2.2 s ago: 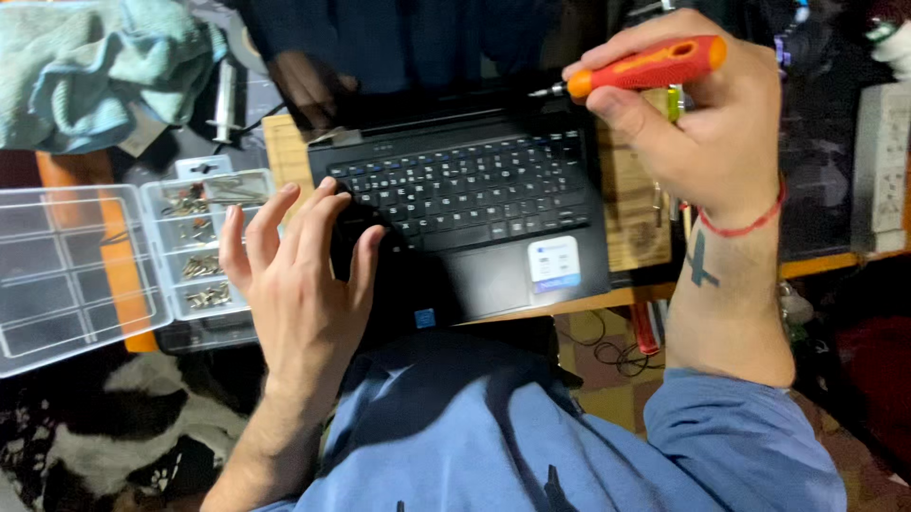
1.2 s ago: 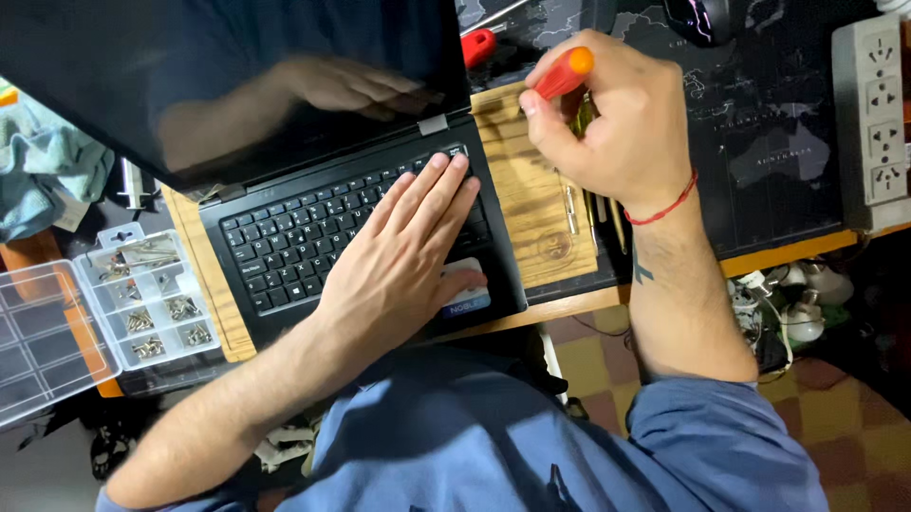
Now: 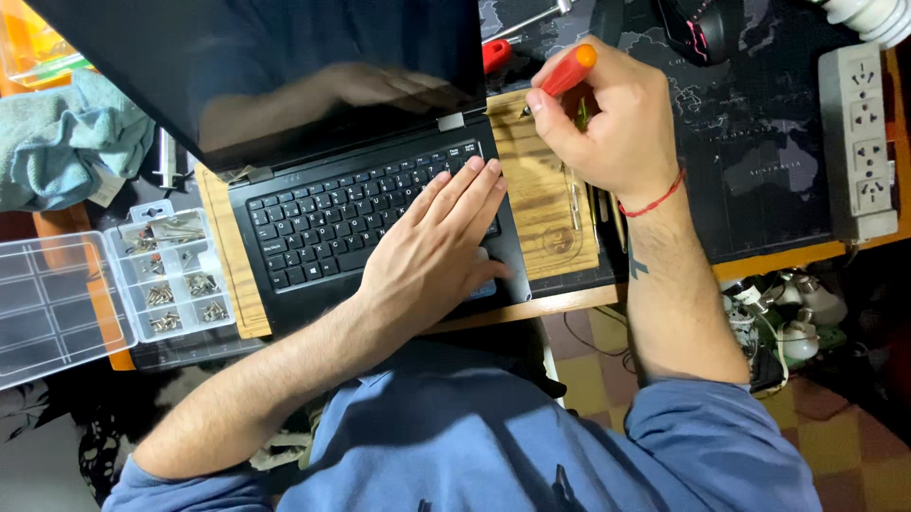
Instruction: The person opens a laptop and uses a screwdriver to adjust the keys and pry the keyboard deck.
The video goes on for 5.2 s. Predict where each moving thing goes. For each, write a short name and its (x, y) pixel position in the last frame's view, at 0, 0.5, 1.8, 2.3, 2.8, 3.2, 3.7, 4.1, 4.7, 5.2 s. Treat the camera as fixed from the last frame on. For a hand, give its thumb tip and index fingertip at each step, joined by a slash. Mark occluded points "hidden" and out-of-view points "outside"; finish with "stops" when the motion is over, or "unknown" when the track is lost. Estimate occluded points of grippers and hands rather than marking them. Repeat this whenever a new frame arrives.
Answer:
red and orange screwdriver: (564, 75) (558, 79) (499, 163) (528, 165) (543, 154) (529, 158) (504, 182) (556, 174) (564, 172) (551, 197)
left hand: (504, 278)/(503, 180) (497, 311)/(505, 237) (432, 287)/(432, 236) (434, 281)/(435, 232) (451, 255)/(448, 206) (456, 255)/(455, 206) (460, 270)/(456, 213) stops
right hand: (537, 87)/(545, 90) (535, 96)/(541, 94) (478, 187)/(496, 182) (501, 199)/(509, 178) (520, 184)/(526, 172) (505, 185)/(490, 171) (478, 216)/(478, 174) (534, 184)/(554, 166) (541, 178)/(567, 138) (521, 201)/(544, 161)

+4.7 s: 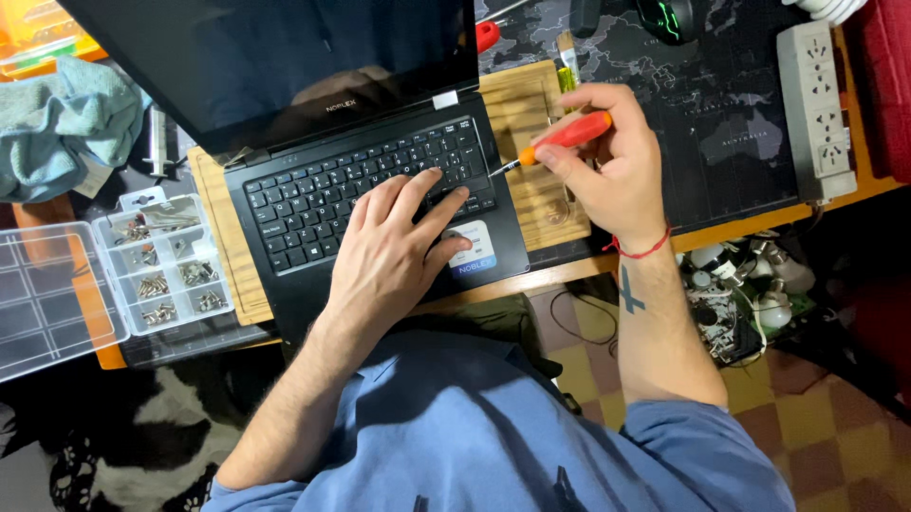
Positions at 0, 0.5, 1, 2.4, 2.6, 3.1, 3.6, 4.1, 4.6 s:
red and orange screwdriver: (561, 138) (551, 162) (544, 176) (482, 235) (480, 244) (473, 246) (494, 242) (513, 256) (504, 260)
black laptop: (356, 145) (354, 145) (353, 145) (343, 154) (340, 156) (344, 153) (327, 166) (311, 176) (299, 180)
left hand: (470, 244)/(462, 191) (463, 244)/(456, 191) (416, 262)/(424, 224) (375, 327)/(366, 256) (366, 332)/(349, 267) (345, 324)/(331, 277) (336, 327)/(323, 303) (324, 319)/(301, 305) (315, 317)/(284, 305)
right hand: (539, 146)/(563, 105) (521, 168)/(543, 127) (518, 182)/(543, 139) (461, 248)/(477, 221) (463, 256)/(480, 229) (466, 261)/(477, 222) (489, 258)/(500, 208) (506, 282)/(525, 221) (502, 289)/(520, 228)

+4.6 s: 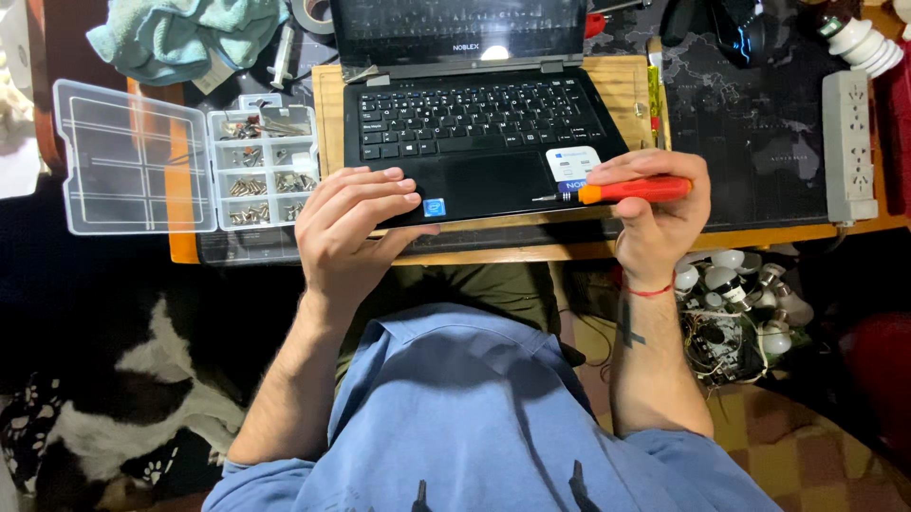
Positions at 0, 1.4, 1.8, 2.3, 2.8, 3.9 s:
red and orange screwdriver: (623, 191) (547, 246) (566, 223) (560, 195) (554, 181) (644, 189)
left hand: (440, 219)/(420, 200) (436, 214)/(408, 195) (430, 238)/(416, 221) (422, 250)/(427, 235) (428, 267)/(431, 236) (439, 229)/(416, 198)
right hand: (628, 208)/(635, 169) (528, 257)/(549, 238) (547, 232)/(572, 206) (547, 205)/(569, 167) (543, 185)/(561, 149) (647, 209)/(655, 169)

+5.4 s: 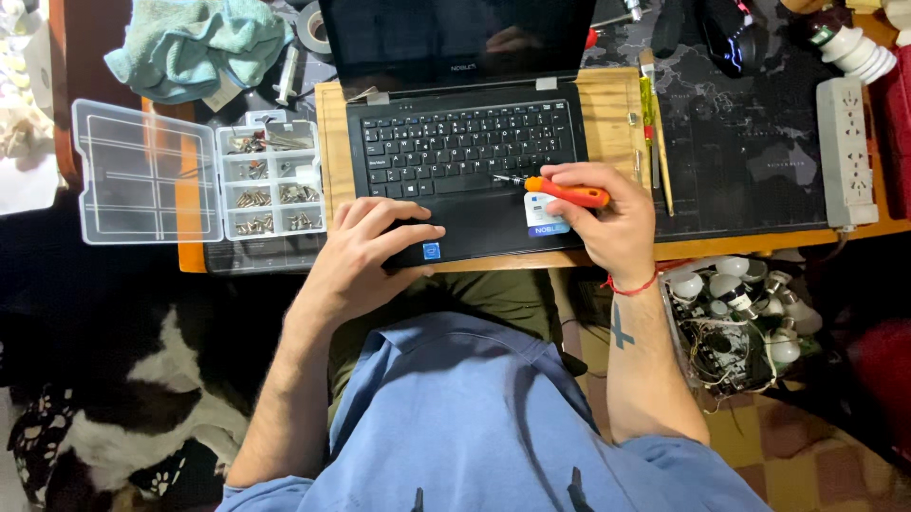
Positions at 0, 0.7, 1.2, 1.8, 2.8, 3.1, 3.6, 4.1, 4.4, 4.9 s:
red and orange screwdriver: (561, 191) (534, 177) (528, 175) (528, 177) (511, 174) stops
left hand: (430, 269)/(435, 233) (436, 244)/(431, 180) (444, 260)/(433, 171) (443, 264)/(432, 172) (307, 197)/(335, 186) (309, 207)/(331, 219) (354, 169)/(346, 150) (366, 180)/(351, 151) (367, 204)/(359, 179) (369, 215)/(368, 193)
right hand: (543, 201)/(556, 177) (521, 188)/(530, 162) (515, 187)/(522, 163) (516, 188)/(523, 166) (503, 185)/(509, 160) stops

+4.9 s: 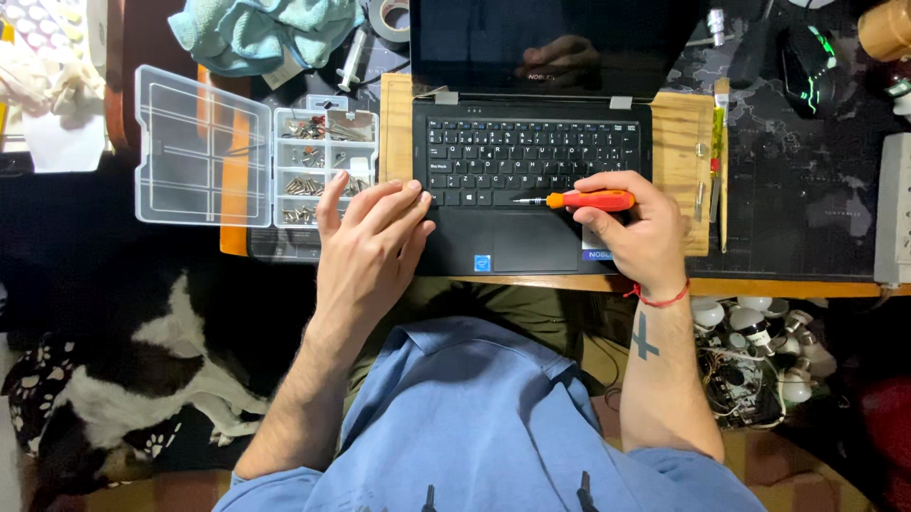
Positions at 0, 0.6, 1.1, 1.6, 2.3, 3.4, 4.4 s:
red and orange screwdriver: (582, 201) (582, 201) (583, 200) (584, 201) (581, 200) (582, 199) (588, 262)
left hand: (430, 222)/(432, 199) (462, 209)/(462, 190) (474, 212)/(477, 191) (474, 215)/(476, 191) (468, 239)/(471, 214) (457, 279)/(457, 248) (471, 264)/(467, 238)
right hand: (572, 208)/(582, 182) (568, 210)/(580, 185) (569, 209)/(577, 185) (570, 210)/(578, 185) (567, 209)/(575, 185) (569, 210)/(577, 186) (571, 273)/(587, 249)

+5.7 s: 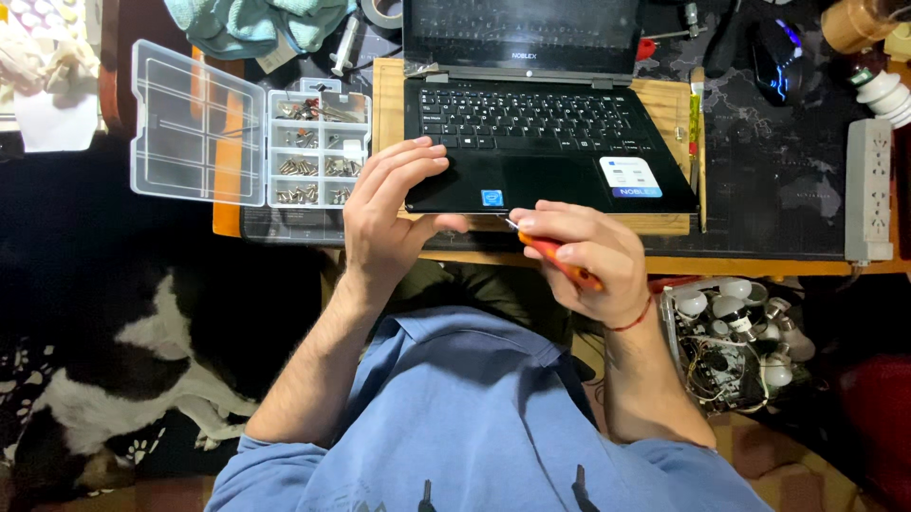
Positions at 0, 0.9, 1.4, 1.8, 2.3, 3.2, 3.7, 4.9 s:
red and orange screwdriver: (555, 257) (563, 243) (596, 211) (579, 180) (584, 163) (585, 165) (585, 164) (583, 150)
left hand: (470, 227)/(445, 162) (472, 231)/(439, 165) (454, 251)/(443, 205) (454, 249)/(450, 221) (448, 251)/(448, 225) (452, 130)/(455, 107) (419, 66)/(406, 58) (437, 70)/(429, 77)
right hand: (519, 251)/(553, 256) (533, 249)/(572, 227) (563, 218)/(597, 202) (558, 187)/(577, 166) (571, 173)/(583, 152) (577, 173)/(585, 151) (577, 173)/(585, 150) (578, 158)/(584, 139)

